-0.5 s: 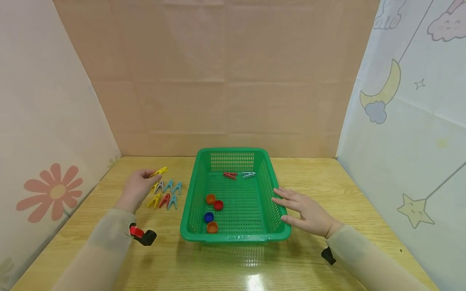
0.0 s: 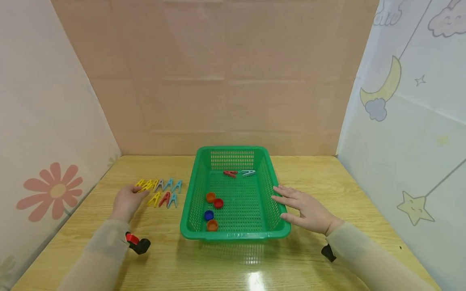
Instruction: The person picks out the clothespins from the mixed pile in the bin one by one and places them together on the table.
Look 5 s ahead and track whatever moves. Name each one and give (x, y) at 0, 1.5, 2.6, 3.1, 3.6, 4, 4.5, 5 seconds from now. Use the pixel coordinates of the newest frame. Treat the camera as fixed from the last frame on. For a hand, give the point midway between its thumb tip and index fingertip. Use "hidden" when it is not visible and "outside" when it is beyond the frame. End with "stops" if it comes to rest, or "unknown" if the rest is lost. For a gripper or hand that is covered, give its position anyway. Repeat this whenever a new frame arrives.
yellow clothespin: (145, 187) (144, 198) stops
left hand: (145, 192) (162, 170) (238, 145) (238, 167) (240, 180) (237, 181) (238, 184) (231, 184)

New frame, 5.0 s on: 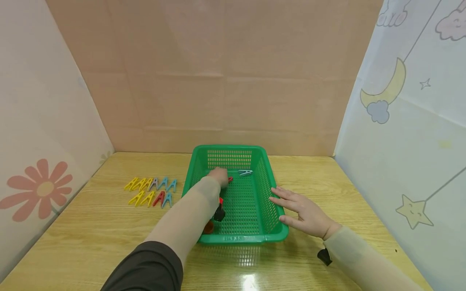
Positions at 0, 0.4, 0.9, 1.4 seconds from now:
red clothespin: (229, 179) (229, 179) (238, 163) hidden
left hand: (229, 185) (230, 184) (241, 166) unknown

